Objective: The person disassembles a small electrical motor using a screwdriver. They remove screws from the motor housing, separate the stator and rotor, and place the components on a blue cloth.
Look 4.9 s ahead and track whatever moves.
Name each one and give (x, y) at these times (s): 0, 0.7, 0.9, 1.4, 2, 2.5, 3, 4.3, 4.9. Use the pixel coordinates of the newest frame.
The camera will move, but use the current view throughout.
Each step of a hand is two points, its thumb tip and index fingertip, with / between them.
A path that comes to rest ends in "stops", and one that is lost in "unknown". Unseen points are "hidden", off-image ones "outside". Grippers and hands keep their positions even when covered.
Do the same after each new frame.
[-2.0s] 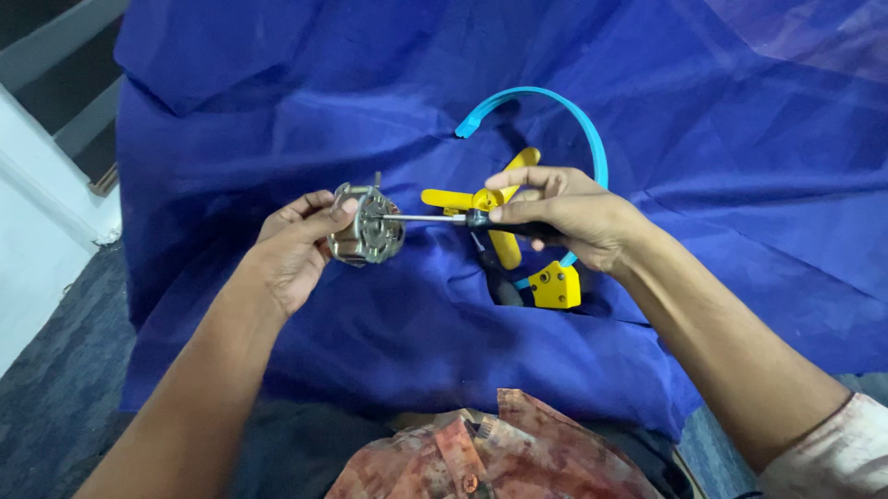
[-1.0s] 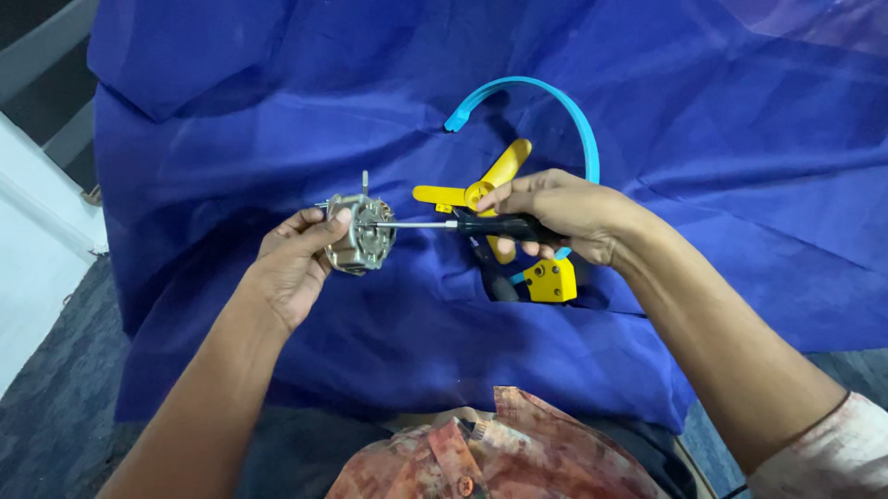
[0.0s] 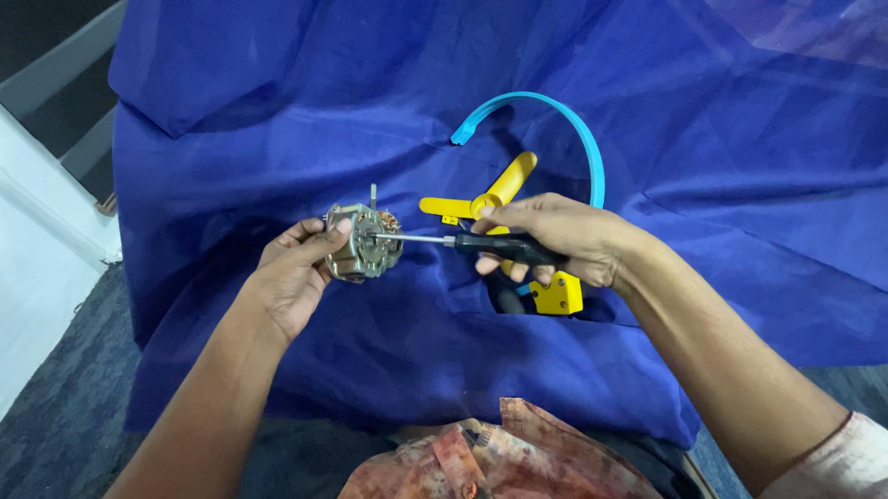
black-handled screwdriver: (468, 243) (470, 239) (477, 246) (478, 249) (471, 247) (469, 249) (472, 257) (478, 270) (454, 282)
left hand: (345, 226)/(321, 226) (342, 221)/(318, 221) (345, 223)/(319, 223) (351, 218)/(324, 216) (348, 215)/(322, 213) (352, 216)/(325, 215) stops
right hand: (487, 215)/(474, 235) (487, 232)/(483, 208) (483, 212)/(475, 231) (487, 223)/(481, 241) (487, 226)/(478, 237) (487, 229)/(476, 244) (491, 242)/(486, 275) (479, 255)/(494, 281) (451, 278)/(466, 276)

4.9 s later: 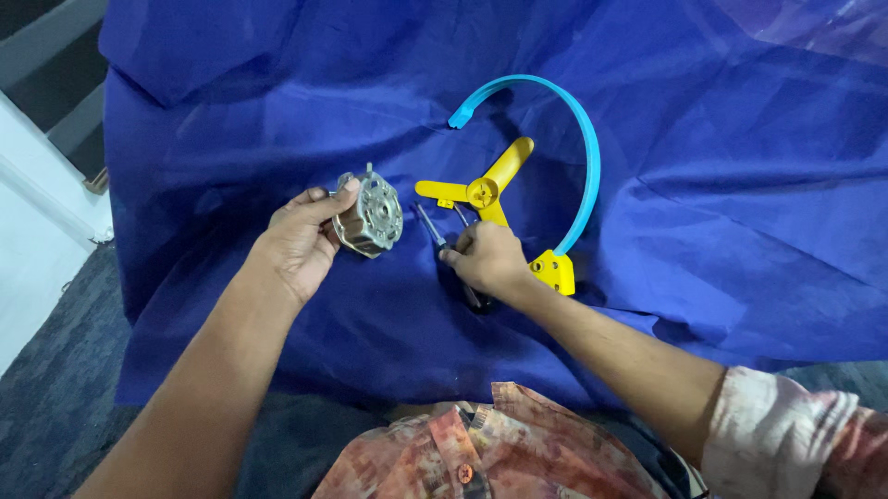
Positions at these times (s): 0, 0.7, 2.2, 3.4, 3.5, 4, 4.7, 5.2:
silver motor end cover: (369, 215) (393, 224) (396, 244) (396, 251) (395, 249) (393, 242) (450, 214) (447, 220)
black-handled screwdriver: (451, 259) (448, 278) stops
small metal screw: hidden hidden (424, 238) (388, 181) stops
left hand: (350, 186)/(321, 194) (378, 199)/(350, 204) (401, 224)/(383, 218) (374, 226)/(379, 220) (372, 225)/(378, 218) (362, 216)/(373, 210) (360, 245)/(329, 211) (391, 227)/(337, 193)
right hand: (447, 259)/(462, 258) (440, 218)/(448, 223) (420, 225)/(420, 250) (429, 188)/(424, 202) (428, 206)/(425, 219) (428, 243)/(418, 252) (473, 213)/(468, 216) (478, 229)/(477, 237)

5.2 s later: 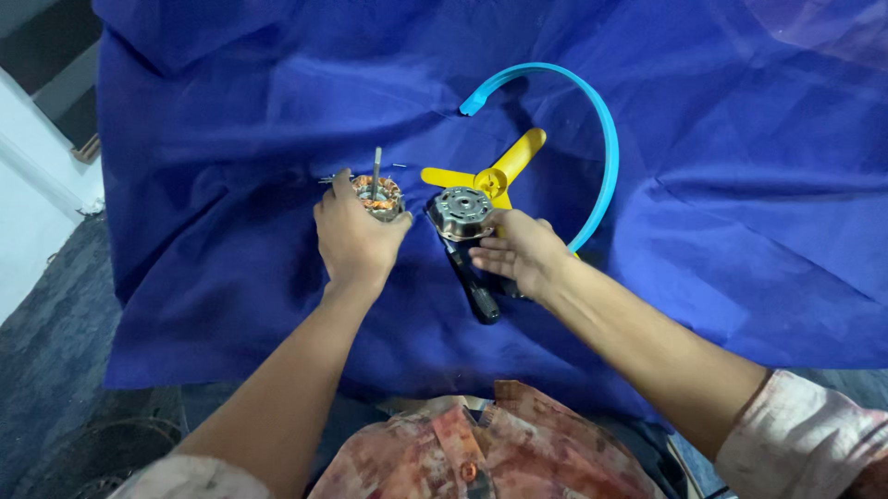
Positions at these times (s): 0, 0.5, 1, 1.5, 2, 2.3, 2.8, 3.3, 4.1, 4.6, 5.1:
silver motor end cover: (384, 218) (382, 223) (404, 227) (385, 248) (374, 250) (389, 253) (362, 261) (368, 264) (396, 258) stops
copper-wound stator with rotor: (375, 197) (356, 203) (377, 229) (355, 251) (342, 253) (358, 258) (332, 251) (341, 262) (373, 261) stops
black-handled screwdriver: (461, 266) (461, 266) (461, 266) hidden hidden hidden (462, 277) (454, 286) (443, 286) (448, 285) (455, 282)
left hand: (402, 216)/(347, 177) (382, 199)/(350, 201) (361, 211)/(392, 215) (348, 215)/(385, 217) (333, 223)/(371, 220) (349, 223)/(386, 224) (310, 229)/(346, 228) (332, 233)/(350, 233) (361, 229)/(388, 240) (357, 229)/(393, 236) (351, 226)/(385, 233)
right hand: (491, 222)/(489, 230) (446, 239)/(435, 236) (394, 279)/(420, 186) (385, 299)/(404, 204) (377, 303)/(391, 212) (442, 245)/(451, 223) (442, 279)/(461, 253) (438, 265)/(450, 270) (370, 283)/(413, 246) (375, 281)/(424, 245) (383, 280)/(428, 252)

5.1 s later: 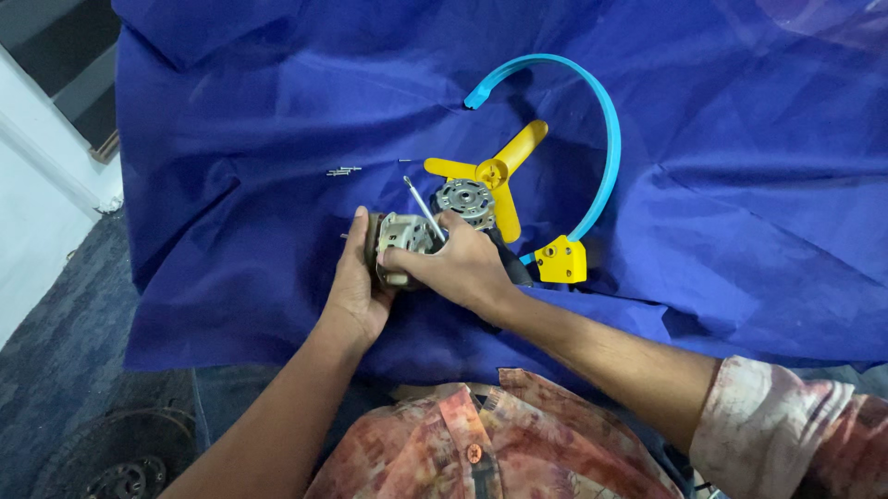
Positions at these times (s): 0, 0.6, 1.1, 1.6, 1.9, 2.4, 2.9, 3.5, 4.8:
silver motor end cover: (402, 247) (409, 245) (462, 229) (474, 221) (481, 219) (476, 223) (468, 223) (448, 230) (437, 247)
copper-wound stator with rotor: (375, 247) (379, 245) (377, 238) (375, 243) (376, 245) (377, 248) (383, 243) (371, 224) (467, 120)
black-handled screwdriver: (451, 249) (460, 248) (501, 253) (492, 286) (492, 287) (486, 289) (482, 287) (486, 269) (571, 136)
left hand: (356, 213)/(389, 220) (363, 210)/(392, 224) (335, 205)/(375, 216) (333, 208)/(378, 220) (333, 209)/(380, 221) (337, 210)/(380, 223) (353, 222)/(383, 223) (339, 199)/(376, 204) (428, 84)/(472, 94)
right hand: (386, 263)/(431, 238) (396, 267)/(426, 233) (461, 223)/(463, 235) (503, 191)/(437, 203) (507, 192)/(438, 197) (507, 193)/(434, 200) (498, 196)/(427, 206) (471, 213)/(465, 239) (510, 105)/(510, 102)

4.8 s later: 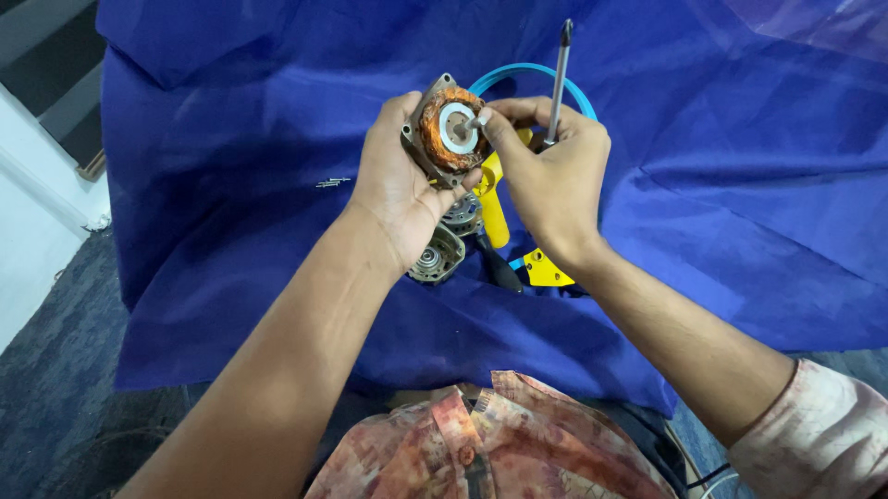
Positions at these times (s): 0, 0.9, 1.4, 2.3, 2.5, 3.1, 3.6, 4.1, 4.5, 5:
silver motor end cover: (434, 255) (434, 255) (434, 255) (434, 255) (434, 255) (434, 255) (434, 255) (434, 255) (424, 248) (430, 230)
copper-wound stator with rotor: (450, 130) (449, 89) (428, 99) (464, 103) (485, 106) (438, 197) (424, 217) (411, 196) (366, 184) (363, 198)
black-handled screwdriver: (549, 143) (560, 114) (543, 124) (526, 148) (526, 163) (493, 230) (475, 249) (473, 245) (494, 249) (495, 232)
left hand: (410, 96)/(453, 104) (402, 56)/(473, 68) (397, 78)/(453, 79) (480, 101)/(446, 78) (487, 133)/(441, 57) (408, 135)/(409, 153) (396, 183)/(389, 216) (423, 210)/(410, 199) (360, 177)/(364, 185) (377, 205)/(366, 195)
right hand: (490, 115)/(490, 112) (508, 56)/(498, 72) (470, 113)/(473, 79) (501, 87)/(499, 125) (541, 84)/(515, 119) (468, 165)/(467, 189) (431, 188)/(445, 208) (460, 168)/(443, 201) (445, 248)/(465, 254) (458, 231)/(468, 239)

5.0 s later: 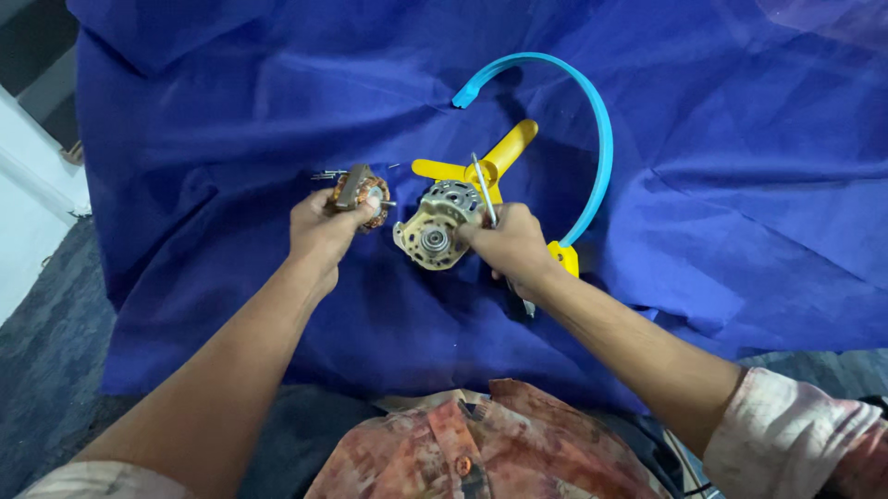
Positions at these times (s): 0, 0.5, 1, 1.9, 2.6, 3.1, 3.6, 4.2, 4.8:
silver motor end cover: (433, 236) (433, 219) (442, 217) (361, 218) (391, 191) (365, 180) (365, 178) (362, 153) (376, 160)
copper-wound stator with rotor: (362, 195) (378, 208) (380, 211) (389, 224) stops
black-handled screwdriver: (501, 238) (499, 206) (509, 199) (433, 267) stops
black-handled screwdriver: (489, 258) (489, 258) (489, 258) (489, 258) (508, 241) (528, 217) (458, 235) (482, 247) (482, 244)
left hand: (377, 204)/(366, 193) (373, 178)/(344, 182) (455, 253)/(449, 169) (344, 193)/(356, 196) (355, 160)/(384, 152) (317, 148)/(392, 163) (320, 137)/(351, 108) (329, 88)/(363, 67) (341, 87)/(374, 90)
right hand: (461, 233)/(472, 241) (445, 192)/(455, 207) (455, 170)/(476, 191) (500, 211)/(503, 207) (494, 238)/(519, 228) (506, 191)/(509, 214) (444, 192)/(421, 213) (456, 179)/(442, 222) (456, 187)/(468, 227)

